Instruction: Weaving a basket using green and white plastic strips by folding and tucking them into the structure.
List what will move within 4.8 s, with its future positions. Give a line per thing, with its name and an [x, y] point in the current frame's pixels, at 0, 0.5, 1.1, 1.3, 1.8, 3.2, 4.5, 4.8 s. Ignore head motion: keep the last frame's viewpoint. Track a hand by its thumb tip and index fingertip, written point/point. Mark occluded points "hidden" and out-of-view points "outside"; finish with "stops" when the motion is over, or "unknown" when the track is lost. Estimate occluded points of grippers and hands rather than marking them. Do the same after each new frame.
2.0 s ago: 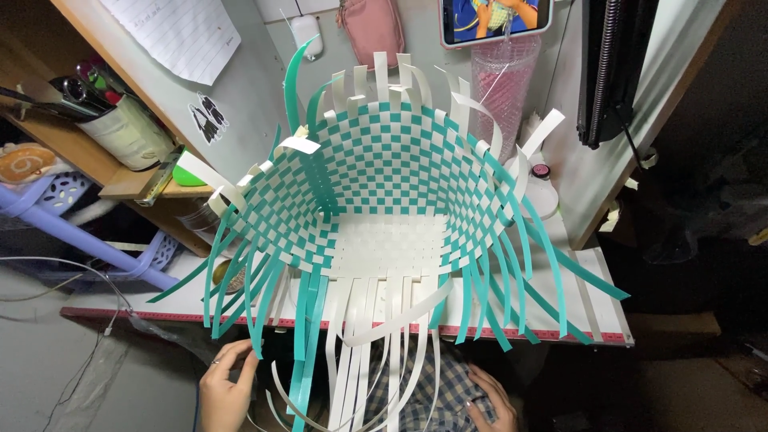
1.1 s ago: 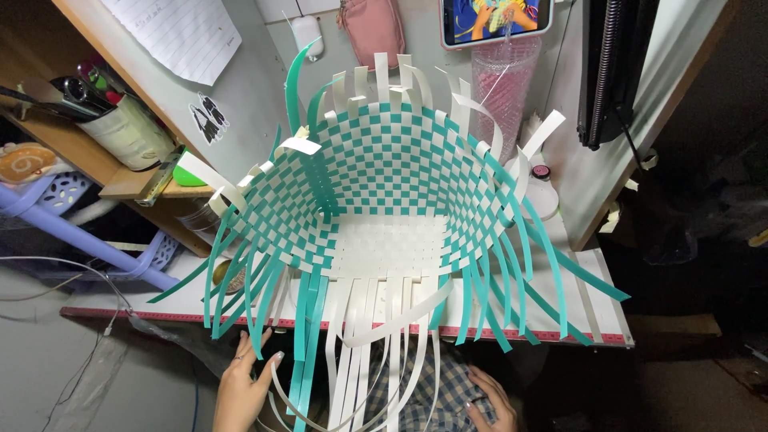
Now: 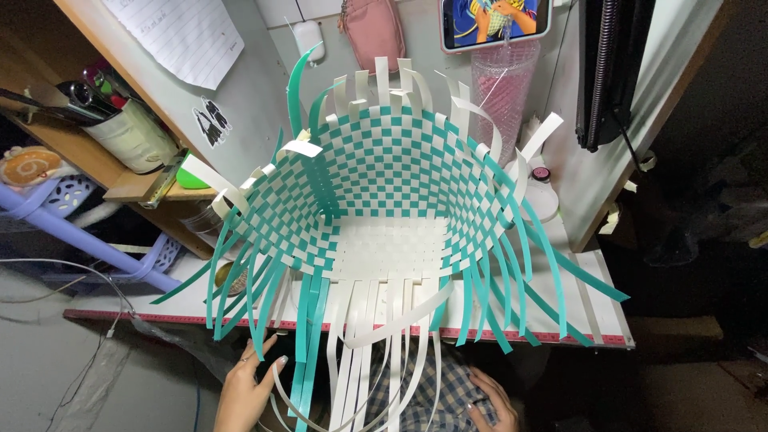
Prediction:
green and white woven basket: [376, 220] [376, 220] [376, 220] [376, 220] [376, 220] [376, 220] [457, 223] [477, 246]
left hand: [283, 356]/[276, 334] [282, 357]/[277, 335] [283, 357]/[277, 334] [282, 357]/[277, 334] [283, 358]/[278, 336] [285, 354]/[280, 334] [417, 362]/[395, 310] [474, 420]/[461, 354]
right hand: [468, 401]/[470, 376] [467, 402]/[470, 377] [467, 401]/[470, 376] [467, 400]/[470, 376] [468, 401]/[470, 376] [468, 399]/[470, 374] [414, 357]/[429, 288] [510, 408]/[502, 344]

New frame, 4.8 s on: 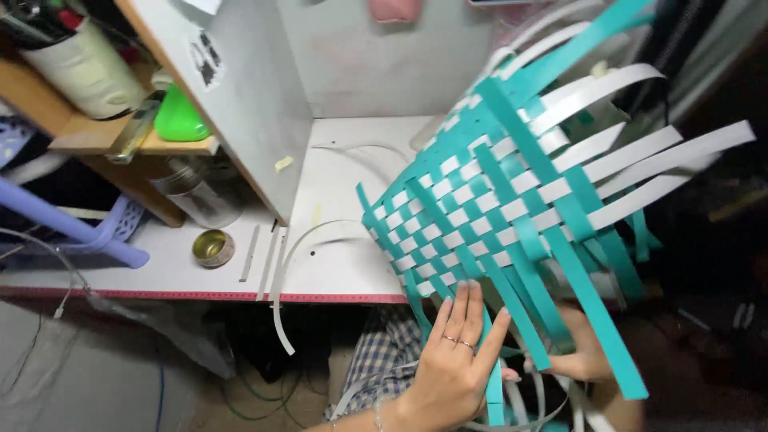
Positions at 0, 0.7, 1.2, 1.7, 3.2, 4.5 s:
green and white woven basket: [492, 210] [481, 238] [455, 226] [387, 216] [422, 191] [423, 190]
left hand: [523, 373]/[508, 311] outside/[499, 401] [357, 366]/[319, 297] [336, 319]/[326, 318] [341, 209]/[353, 210] [381, 248]/[378, 250]
right hand: [533, 362]/[520, 304] [491, 330]/[498, 297] [409, 333]/[418, 335] [415, 288]/[409, 284] [390, 307]/[406, 320] [407, 307]/[434, 322]

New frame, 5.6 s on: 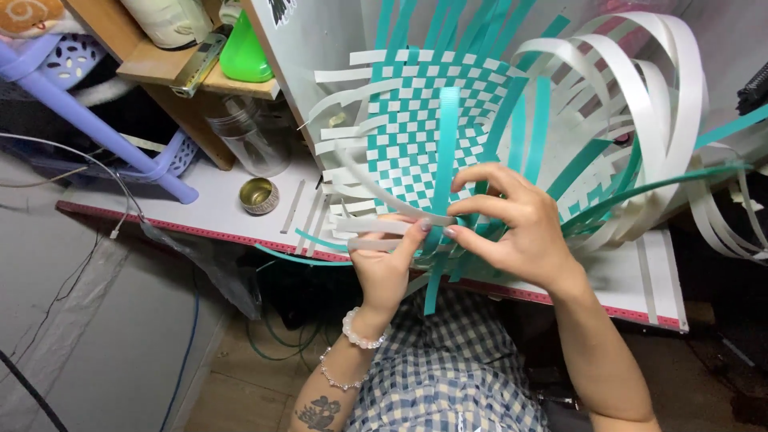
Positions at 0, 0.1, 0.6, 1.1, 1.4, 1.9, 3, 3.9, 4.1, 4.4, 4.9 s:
green and white woven basket: [480, 162] [479, 162] [471, 157] [472, 152] [466, 150] [466, 141] [465, 153] [468, 158] [475, 153] [473, 152] [459, 148]
left hand: [430, 221]/[423, 228] [426, 220]/[421, 227] [435, 218]/[424, 220] [449, 203]/[410, 190] [413, 197]/[411, 193] [412, 208]/[405, 208] [437, 206]/[430, 199] [473, 250]/[480, 239] [481, 215]/[487, 196] [485, 222]/[491, 201] [475, 196]/[474, 182]
right hand: [449, 221]/[446, 214] [452, 216]/[446, 213] [446, 190]/[435, 179] [451, 163]/[463, 151] [507, 179]/[515, 180] [459, 225]/[479, 196] [458, 192]/[463, 194] [455, 158]/[463, 163] [462, 154]/[467, 165] [462, 147]/[479, 169] [496, 204]/[543, 169]

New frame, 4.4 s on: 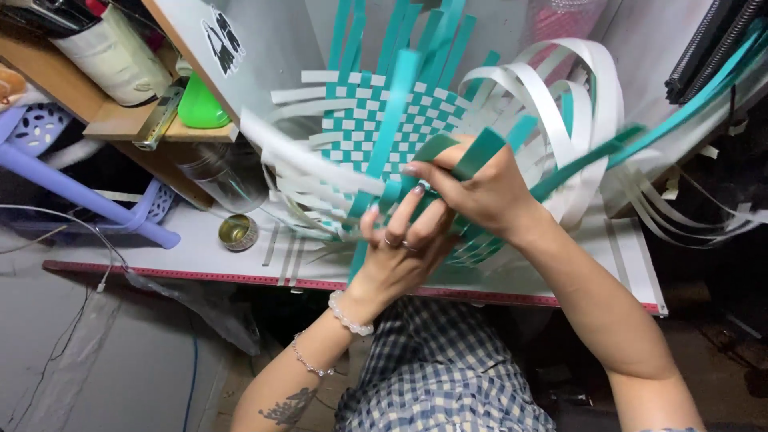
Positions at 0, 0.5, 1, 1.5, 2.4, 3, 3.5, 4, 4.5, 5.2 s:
green and white woven basket: [426, 168] [416, 165] [409, 154] [405, 155] [393, 154] [385, 150] [383, 141] [393, 138] [393, 149] [383, 147]
left hand: [449, 232]/[451, 211] [438, 208]/[434, 195] [428, 224]/[407, 204] [424, 213]/[406, 202] [413, 214]/[396, 210] [409, 192]/[393, 191] [406, 188]/[392, 169] [429, 182]/[413, 173] [393, 161]/[380, 149] [419, 167]/[394, 152]
right hand: [414, 165]/[433, 184] [448, 216]/[482, 178] [444, 207]/[459, 185] [432, 216]/[445, 207] [407, 208]/[412, 193] [445, 168]/[444, 163] [444, 176]/[437, 163] [455, 168]/[456, 163] [453, 165]/[477, 113] [437, 175]/[486, 127]

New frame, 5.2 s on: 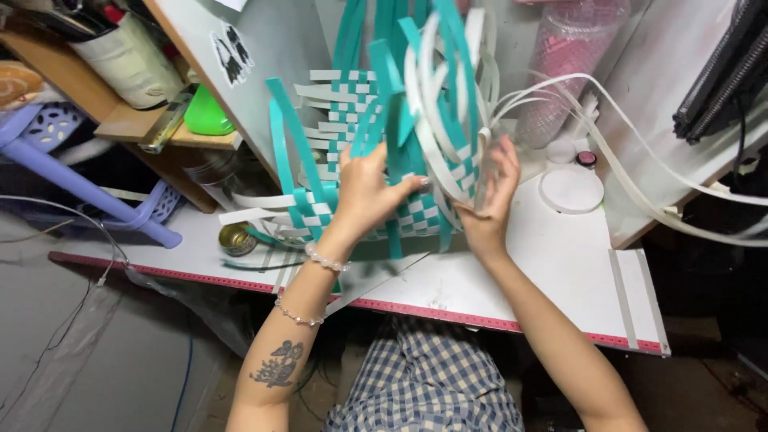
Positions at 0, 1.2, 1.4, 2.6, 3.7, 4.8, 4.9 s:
green and white woven basket: [386, 162] [399, 157] [404, 154] [407, 162] [406, 166] [413, 165] [411, 161]
left hand: [420, 183]/[397, 168] [436, 210]/[435, 153] [425, 203]/[431, 152] [428, 216]/[433, 156] [416, 218]/[439, 175] [344, 234]/[330, 232] [345, 225]/[325, 229]
right hand: [439, 193]/[490, 148] [445, 186]/[485, 148] [449, 177]/[486, 138] [457, 192]/[475, 170] [447, 213]/[475, 149] [448, 197]/[463, 159] [440, 197]/[483, 182]

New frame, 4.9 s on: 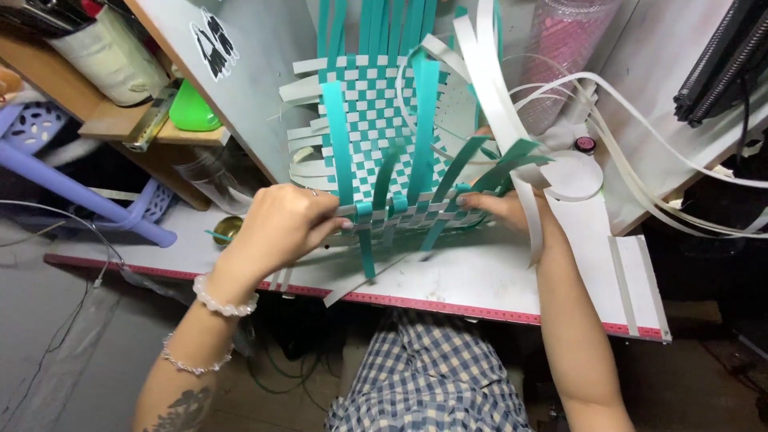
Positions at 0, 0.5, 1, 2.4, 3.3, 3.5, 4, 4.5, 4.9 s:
green and white woven basket: [406, 156] [414, 154] [427, 158] [420, 165] [421, 166] [420, 166] [424, 169] [421, 164] [419, 166]
left hand: [341, 224]/[321, 228] [361, 191]/[337, 189] [405, 225]/[378, 202] [367, 208]/[344, 161] [286, 231]/[293, 176] [337, 225]/[379, 226] [391, 206]/[388, 172] [404, 234]/[407, 232] [412, 237]/[393, 230]
right hand: [437, 193]/[480, 175] [580, 198]/[601, 179] [429, 218]/[467, 162] [443, 187]/[455, 193] [448, 193]/[452, 188] [448, 189]/[453, 184] [444, 193]/[446, 189] [441, 184]/[448, 186] [440, 209]/[448, 194]

